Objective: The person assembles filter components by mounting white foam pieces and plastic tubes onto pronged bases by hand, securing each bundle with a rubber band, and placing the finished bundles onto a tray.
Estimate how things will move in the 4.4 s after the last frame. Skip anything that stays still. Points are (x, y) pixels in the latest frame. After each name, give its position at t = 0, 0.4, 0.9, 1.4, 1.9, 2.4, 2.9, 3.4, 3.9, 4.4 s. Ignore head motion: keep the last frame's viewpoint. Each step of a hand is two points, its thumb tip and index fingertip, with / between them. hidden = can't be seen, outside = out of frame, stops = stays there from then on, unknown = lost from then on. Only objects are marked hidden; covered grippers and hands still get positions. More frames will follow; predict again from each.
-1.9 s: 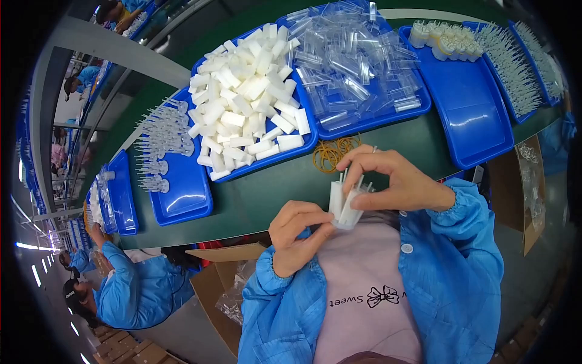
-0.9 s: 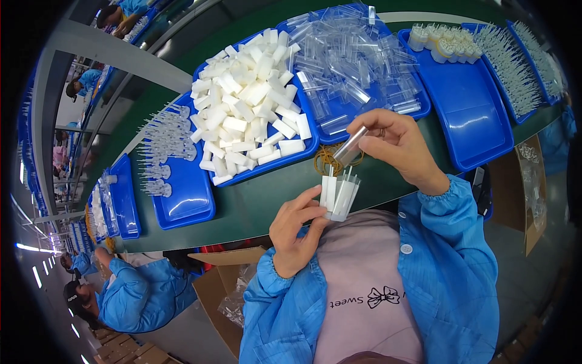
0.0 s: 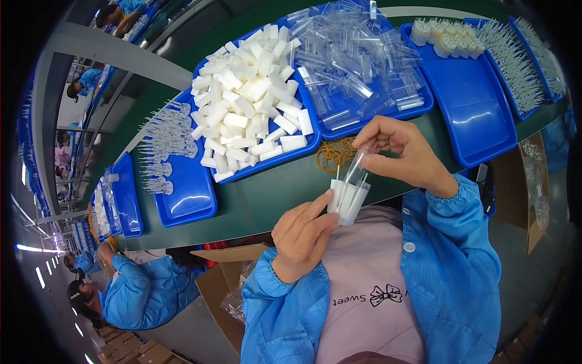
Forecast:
pronged filter bundle with foam and tubes: (347, 202) (349, 203) (354, 207) (364, 218) (369, 228) (366, 218) (355, 217) (347, 193) (333, 183) (327, 186)
clear plastic tube: (358, 166) (360, 166) (366, 168) (364, 179) (369, 189) (377, 192) (358, 214) (354, 193) (337, 183) (332, 188)
left hand: (332, 225)/(331, 215) (334, 227)/(335, 217) (337, 230)/(338, 219) (343, 235)/(347, 231) (346, 241)/(349, 241) (342, 238)/(346, 233) (341, 238)/(339, 238) (344, 220)/(315, 195) (332, 207)/(311, 188) (328, 209)/(307, 195)
right hand: (365, 161)/(359, 145) (368, 161)/(359, 147) (371, 169)/(363, 149) (369, 173)/(357, 154) (374, 188)/(362, 171) (383, 197)/(375, 179) (369, 218)/(360, 200) (367, 191)/(358, 170) (362, 140)/(358, 122) (342, 126)/(347, 115)

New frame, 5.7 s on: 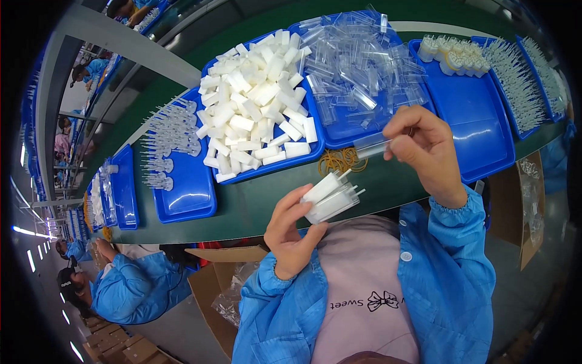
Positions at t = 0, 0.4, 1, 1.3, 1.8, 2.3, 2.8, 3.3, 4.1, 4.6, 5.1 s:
pronged filter bundle with foam and tubes: (328, 199) (330, 202) (330, 201) (331, 203) (333, 200) (350, 201) (346, 200) (340, 202) (269, 199) (319, 204) (360, 196)
clear plastic tube: (373, 145) (377, 160) (364, 185) (357, 192) (359, 186) (354, 172) (346, 191) hidden hidden hidden hidden
yellow rubber band: hidden hidden hidden hidden hidden hidden hidden hidden (355, 165) (358, 162) (352, 187)
left hand: (329, 225)/(307, 203) (324, 223)/(304, 190) (327, 223)/(306, 193) (329, 222)/(314, 198) (329, 220)/(330, 201) (336, 192)/(356, 175) (335, 193)/(353, 178) (312, 190)/(345, 175) (256, 198)/(277, 164) (346, 212)/(320, 165) (373, 208)/(362, 189)
right hand: (395, 140)/(383, 126) (386, 164)/(382, 146) (377, 171)/(381, 171) (370, 185)/(371, 182) (363, 185)/(371, 178) (364, 193)/(355, 153) (349, 229)/(324, 161) (345, 223)/(324, 187) (363, 164)/(364, 159) (366, 165)/(371, 163) (357, 238)/(351, 241)

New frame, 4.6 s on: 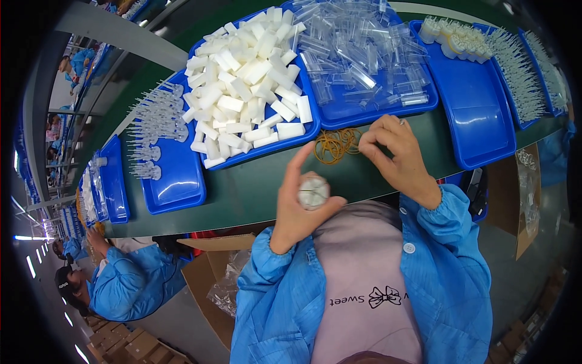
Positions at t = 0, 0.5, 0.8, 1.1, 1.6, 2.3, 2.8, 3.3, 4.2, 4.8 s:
pronged filter bundle with foam and tubes: (313, 192) (359, 181) (309, 178) (302, 185) (318, 197) (341, 213) (345, 204) hidden hidden (463, 119)
yellow rubber band: (356, 146) (349, 173) (345, 192) (353, 176) (348, 193) (340, 216) hidden hidden hidden (469, 120)
pronged plastic base: hidden (147, 181) (147, 181) (147, 181) (147, 181) (147, 181) (147, 181) (147, 181) (192, 180) (239, 178)
left hand: (342, 200)/(313, 149) (372, 196)/(359, 174) (317, 178)/(320, 163) (297, 197)/(318, 168) (345, 183)/(324, 135) (291, 183)/(317, 140) (307, 177)/(327, 138) (189, 182)/(191, 164) (148, 155)/(143, 151) (236, 192)/(228, 185)
right hand: (364, 149)/(369, 147) (356, 229)/(349, 232) (368, 198)/(368, 192) (400, 156)/(381, 130) (341, 203)/(334, 183) (330, 225)/(323, 202) (332, 207)/(335, 198) (392, 154)/(400, 155) (393, 154)/(401, 156) (462, 134)/(467, 109)

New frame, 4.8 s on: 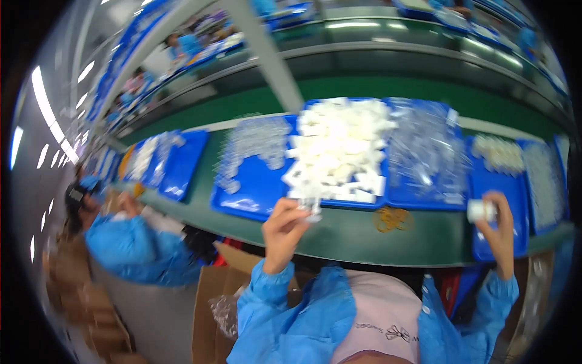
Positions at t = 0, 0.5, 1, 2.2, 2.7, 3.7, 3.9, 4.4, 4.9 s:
pronged filter bundle with foam and tubes: (481, 211) (491, 179) (479, 154) stops
yellow rubber band: (485, 211) (492, 177) hidden hidden hidden hidden hidden hidden hidden
pronged plastic base: (312, 214) (336, 230) (329, 231) (316, 239) (324, 239) (340, 251) (349, 253) (348, 248) (354, 250)
white foam piece: hidden hidden hidden hidden (352, 194) (385, 206) (379, 208) (374, 215) (366, 235)
left hand: (307, 222)/(306, 213) (336, 234)/(329, 222) (329, 233)/(322, 226) (317, 242)/(309, 237) (323, 242)/(315, 236) (337, 252)/(336, 243) (345, 254)/(345, 245) (345, 248)/(347, 240) (352, 251)/(346, 227)
right hand: (479, 223)/(485, 203) (487, 186)/(497, 167) (477, 157)/(485, 141) (362, 209)/(353, 193) (354, 213)/(351, 204) (379, 195)/(380, 200) (382, 191)/(380, 197) (384, 204)/(373, 205) (376, 228)/(371, 225)

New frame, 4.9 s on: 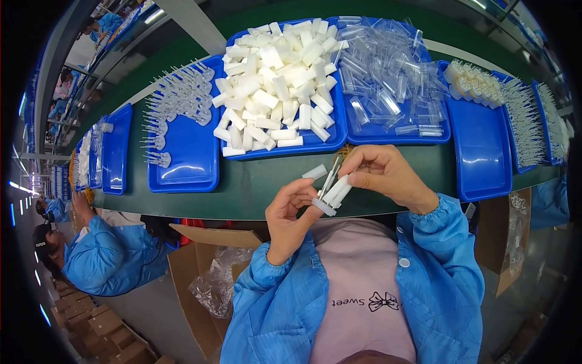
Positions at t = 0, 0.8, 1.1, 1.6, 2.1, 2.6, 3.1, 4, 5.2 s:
pronged plastic base: (325, 206) (320, 214) (312, 215) (281, 204) (286, 210) (317, 216) (318, 218) (307, 202) (316, 210)
white foam piece: (338, 190) (331, 200) (322, 203) (286, 184) (295, 191) (328, 199) (330, 203) (320, 187) hidden
white foam piece: (315, 173) (315, 173) (315, 173) (314, 175) (327, 164) (338, 160) (340, 174) (312, 184) hidden
white foam piece: (320, 132) (320, 132) (320, 132) (320, 132) (320, 132) (320, 132) (320, 132) (319, 128) (341, 178)
left hand: (323, 208)/(310, 179) (317, 216)/(308, 201) (310, 215)/(301, 197) (277, 204)/(270, 193) (283, 210)/(279, 200) (311, 217)/(316, 210) (312, 222)/(321, 211) (305, 205)/(298, 195) (310, 215)/(319, 209)
right hand: (350, 180)/(343, 175) (336, 188)/(331, 184) (332, 196)/(333, 194) (327, 172)/(324, 165) (330, 157)/(330, 155) (336, 135)/(335, 152) (346, 165)/(335, 166) (315, 140)/(317, 127) (358, 164)/(347, 160)

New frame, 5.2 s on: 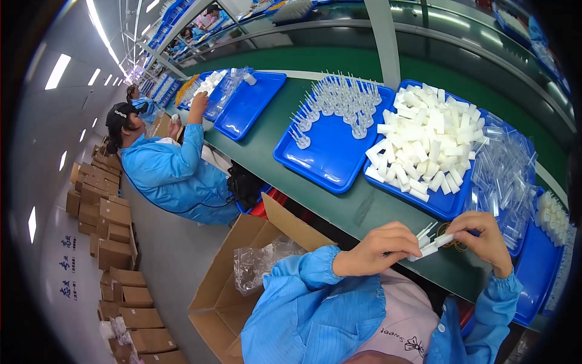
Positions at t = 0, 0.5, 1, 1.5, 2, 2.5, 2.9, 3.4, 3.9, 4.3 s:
pronged plastic base: (414, 254) (416, 256) (416, 251) (408, 236) (418, 244) (418, 242) (419, 242) (422, 244) (412, 243) (414, 242)
white foam piece: (443, 240) (433, 254) (430, 242) (421, 227) (430, 233) stops
white foam piece: hidden hidden hidden (436, 192) (446, 195) (447, 198) (450, 194) (452, 195) (445, 194) (441, 199)
left hand: (405, 255)/(418, 254) (409, 258)/(425, 244) (409, 252)/(415, 243) (403, 237)/(407, 228) (411, 245)/(418, 239) (411, 244)/(419, 237) (410, 245)/(420, 238) stops
right hand: (456, 237)/(452, 230) (443, 250)/(443, 244) (448, 206)/(446, 192) (442, 194)/(439, 183) (445, 191)/(439, 180) (450, 188)/(442, 183) (446, 193)/(446, 182) (449, 191)/(446, 182) (443, 190)/(437, 181) (439, 192)/(431, 185)

